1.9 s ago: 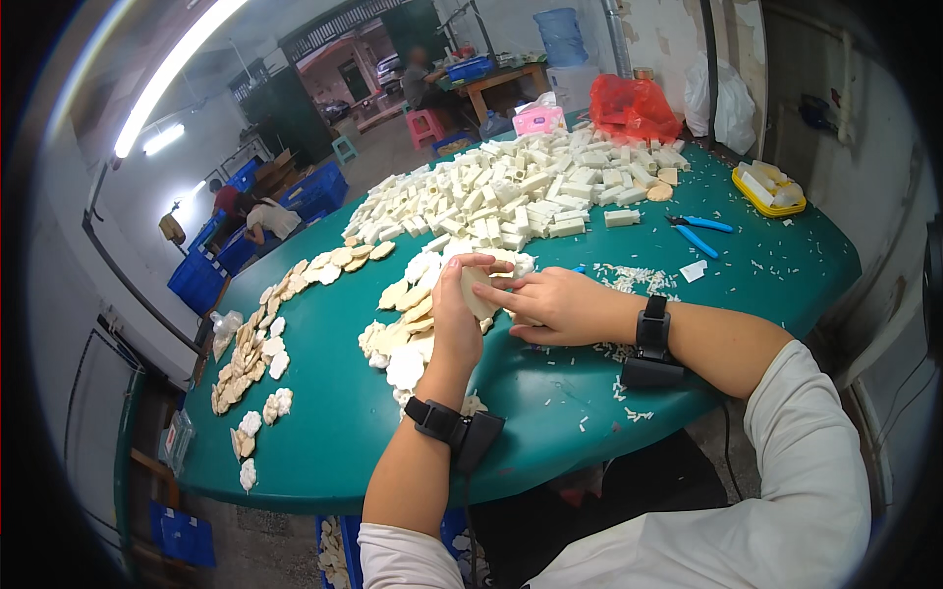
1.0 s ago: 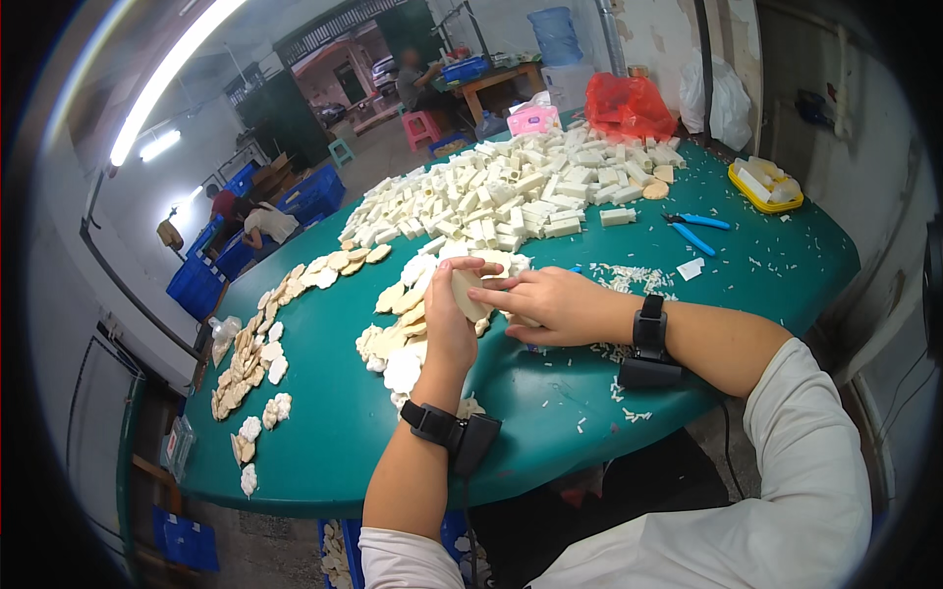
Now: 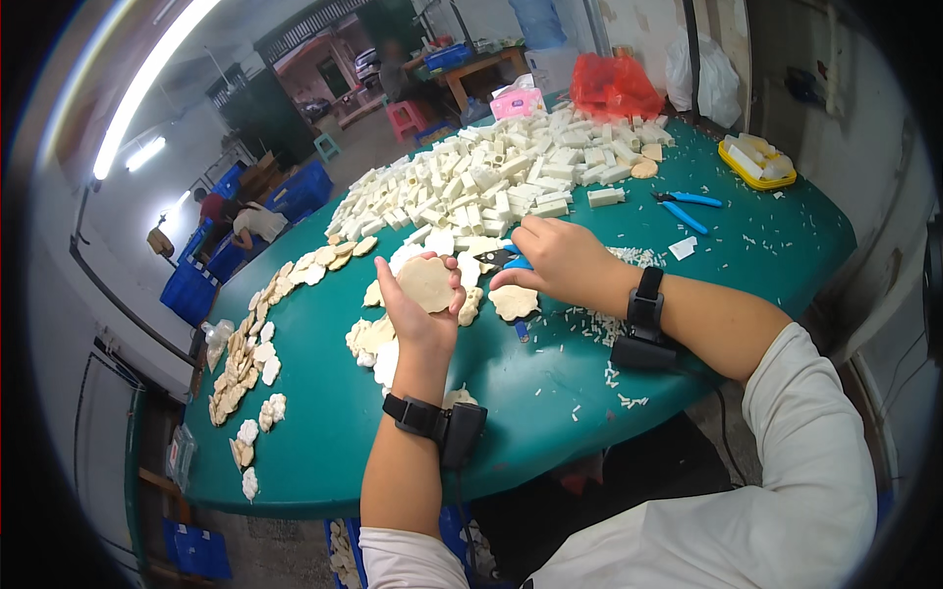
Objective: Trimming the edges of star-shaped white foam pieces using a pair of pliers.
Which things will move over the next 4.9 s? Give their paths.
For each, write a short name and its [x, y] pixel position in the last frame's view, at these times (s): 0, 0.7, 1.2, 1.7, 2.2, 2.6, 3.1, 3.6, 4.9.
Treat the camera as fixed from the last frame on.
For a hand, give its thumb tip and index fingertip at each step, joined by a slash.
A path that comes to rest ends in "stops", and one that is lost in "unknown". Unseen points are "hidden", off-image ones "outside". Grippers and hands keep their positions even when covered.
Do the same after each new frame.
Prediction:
blue-handled cutting pliers: [505, 259] [504, 279] [504, 279] [502, 281] [501, 282] [502, 283] [501, 285] [521, 286] [523, 243]
cream star-shaped foam piece: [426, 283] [468, 290] [470, 291] [469, 292] [469, 293] [470, 294] [469, 296] [423, 282] [447, 294]
cream star-shaped foam piece: [513, 302] [513, 302] [513, 302] [513, 302] [513, 302] [513, 302] [513, 302] [517, 299] [477, 241]
left hand: [377, 258]/[429, 255] [437, 247]/[480, 261] [439, 248]/[483, 263] [440, 248]/[484, 265] [439, 247]/[484, 264] [440, 247]/[485, 264] [439, 249]/[481, 265] [391, 246]/[412, 255] [440, 252]/[455, 247]
right hand: [500, 289]/[533, 254] [498, 303]/[517, 258] [499, 306]/[519, 261] [500, 307]/[526, 269] [502, 308]/[527, 271] [502, 310]/[524, 269] [499, 314]/[523, 272] [519, 314]/[521, 273] [528, 253]/[521, 225]

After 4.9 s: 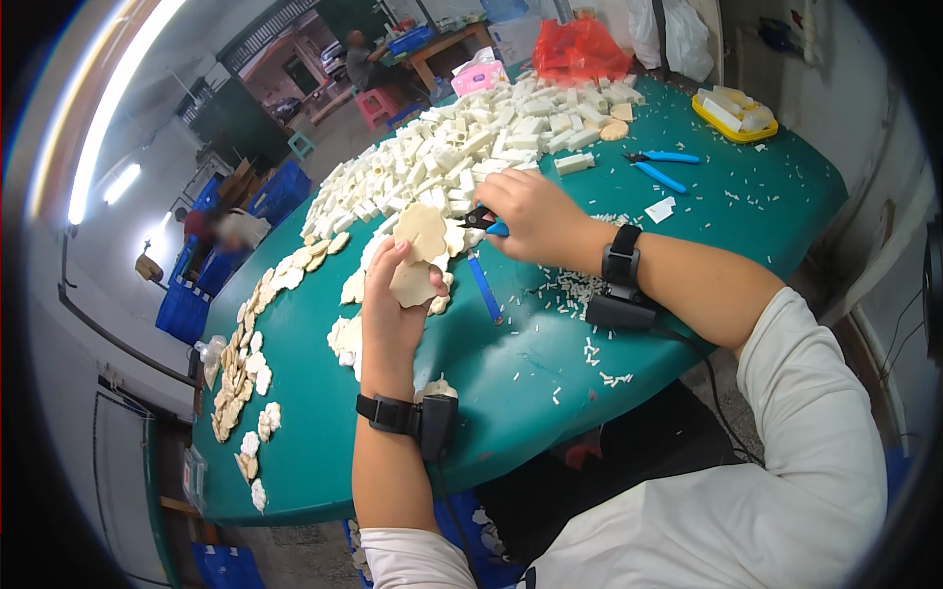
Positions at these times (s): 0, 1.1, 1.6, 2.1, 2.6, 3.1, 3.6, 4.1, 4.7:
blue-handled cutting pliers: [488, 222] [487, 226] [487, 230] [487, 231] [486, 229] [484, 225] [506, 192] [611, 380] [599, 370]
cream star-shaped foam piece: [414, 286] [420, 289] [419, 288] [418, 290] [417, 290] [426, 278] [447, 270] [416, 282] [426, 285]
cream star-shaped foam piece: [420, 233] [432, 240] [431, 242] [429, 244] [429, 243] [428, 234] [432, 228] [400, 244] [412, 246]
left hand: [401, 243]/[417, 236] [408, 245]/[426, 236] [406, 245]/[424, 240] [405, 246]/[422, 244] [406, 246]/[424, 243] [413, 245]/[421, 235] [432, 246]/[443, 229] [401, 251]/[416, 245] [411, 248]/[424, 247]
right hand: [494, 232]/[483, 204] [491, 238]/[482, 211] [491, 242]/[486, 219] [487, 243]/[484, 222] [489, 242]/[485, 220] [474, 238]/[475, 212] [477, 226]/[453, 196] [633, 407]/[478, 466] [609, 395]/[477, 441]

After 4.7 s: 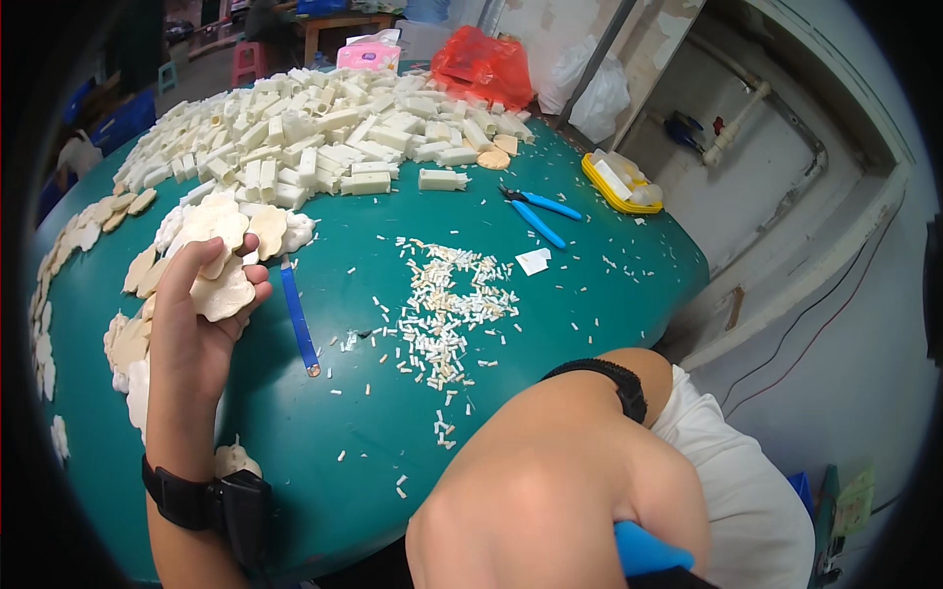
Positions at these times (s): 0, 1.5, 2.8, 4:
blue-handled cutting pliers: [656, 557] [656, 568] [663, 573] [676, 565]
right hand: [667, 581]/outside outside [646, 585]/outside outside

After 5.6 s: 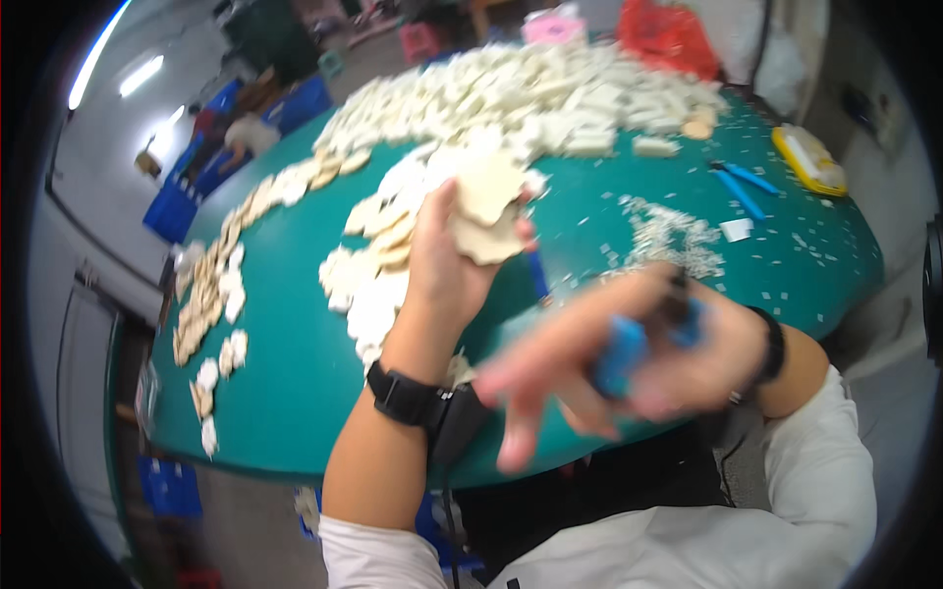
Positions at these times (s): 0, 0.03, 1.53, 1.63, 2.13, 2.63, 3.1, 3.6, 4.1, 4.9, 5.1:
blue-handled cutting pliers: [656, 331] [683, 376] [789, 374] [794, 376] [660, 271] [673, 230] [843, 428] [816, 396] [817, 387] [596, 178] [577, 191]
cream star-shaped foam piece: [488, 184] [487, 180] [497, 184] [494, 186] [483, 194] [470, 182] [491, 182] [487, 187] [484, 187] [518, 189] [515, 188]
left hand: [446, 182]/[501, 172] [449, 177]/[509, 169] [466, 179]/[513, 168] [459, 180]/[511, 173] [453, 189]/[504, 182] [446, 187]/[491, 177] [461, 176]/[512, 170] [456, 182]/[505, 177] [451, 183]/[502, 177] [472, 174]/[530, 171] [475, 174]/[529, 171]
right hand: [651, 413]/[518, 381] [694, 480]/[524, 445] [775, 379]/[670, 431] [781, 380]/[675, 436] [712, 354]/[523, 384] [718, 298]/[544, 284] [773, 560]/[677, 588] [786, 485]/[718, 514] [770, 493]/[730, 534] [588, 194]/[607, 161] [584, 204]/[593, 176]

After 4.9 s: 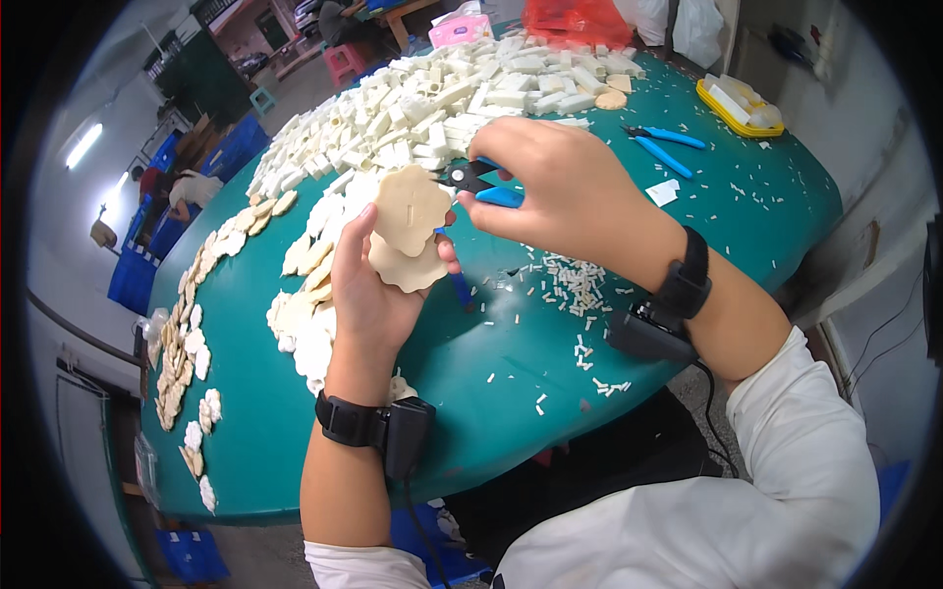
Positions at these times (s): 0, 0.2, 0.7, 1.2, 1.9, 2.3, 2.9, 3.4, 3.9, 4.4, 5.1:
blue-handled cutting pliers: [480, 181] [468, 198] [469, 198] [466, 201] [465, 203] [465, 203] [463, 243] [482, 192] [473, 226] [471, 222] [476, 230]
cream star-shaped foam piece: [408, 267] [407, 267] [418, 271] [418, 272] [415, 272] [406, 268] [413, 273] [393, 277] [403, 296] stops
cream star-shaped foam piece: [411, 209] [409, 209] [421, 201] [418, 204] [417, 206] [408, 207] [416, 218] [389, 229] [407, 250] stops
left hand: [364, 206]/[422, 189] [366, 206]/[421, 188] [384, 205]/[422, 196] [397, 211]/[418, 195] [396, 213]/[415, 196] [378, 210]/[413, 197] [396, 219]/[413, 195] [367, 221]/[405, 210] [386, 238]/[423, 223] [383, 234]/[419, 222] [385, 235]/[415, 231]
right hand: [476, 199]/[488, 161] [478, 209]/[482, 178] [485, 211]/[482, 180] [486, 217]/[482, 185] [482, 221]/[482, 192] [474, 225]/[469, 185] [457, 268]/[409, 167] [469, 216]/[466, 171] [477, 234]/[467, 202] [473, 235]/[467, 203] [472, 250]/[466, 215]

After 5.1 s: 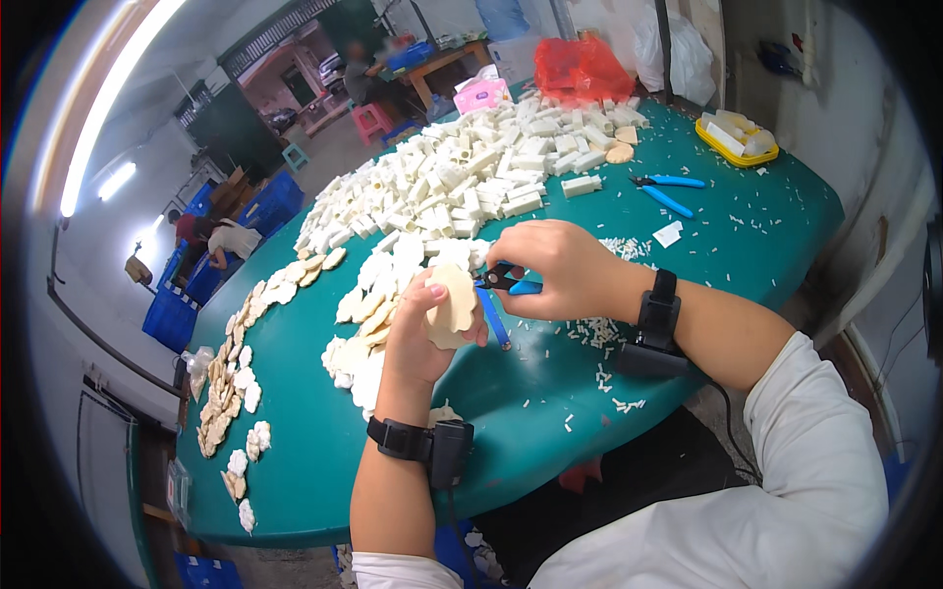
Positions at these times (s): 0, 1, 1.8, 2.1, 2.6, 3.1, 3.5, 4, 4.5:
blue-handled cutting pliers: [508, 280] [511, 278] [504, 278] [503, 279] [511, 212] [517, 201] [532, 195] [534, 188] hidden
cream star-shaped foam piece: [449, 336] [448, 337] [444, 337] [448, 336] [379, 307] [349, 323] outside outside hidden
cream star-shaped foam piece: [451, 297] [450, 297] [447, 297] [444, 299] [363, 258] [315, 269] [281, 583] outside hidden
left hand: [435, 286]/[458, 282] [438, 285]/[465, 278] [433, 287]/[460, 279] [434, 286]/[455, 288] [357, 260]/[372, 245] [283, 269]/[320, 265] [264, 583]/[238, 517] outside/[435, 582] [495, 582]/[502, 578]
right hand: [506, 297]/[499, 268] [509, 289]/[504, 268] [509, 292]/[498, 267] [509, 292]/[498, 270] [501, 227]/[510, 207] [508, 211]/[518, 197] [515, 204]/[516, 179] [516, 197]/[519, 183] [497, 219]/[494, 196]

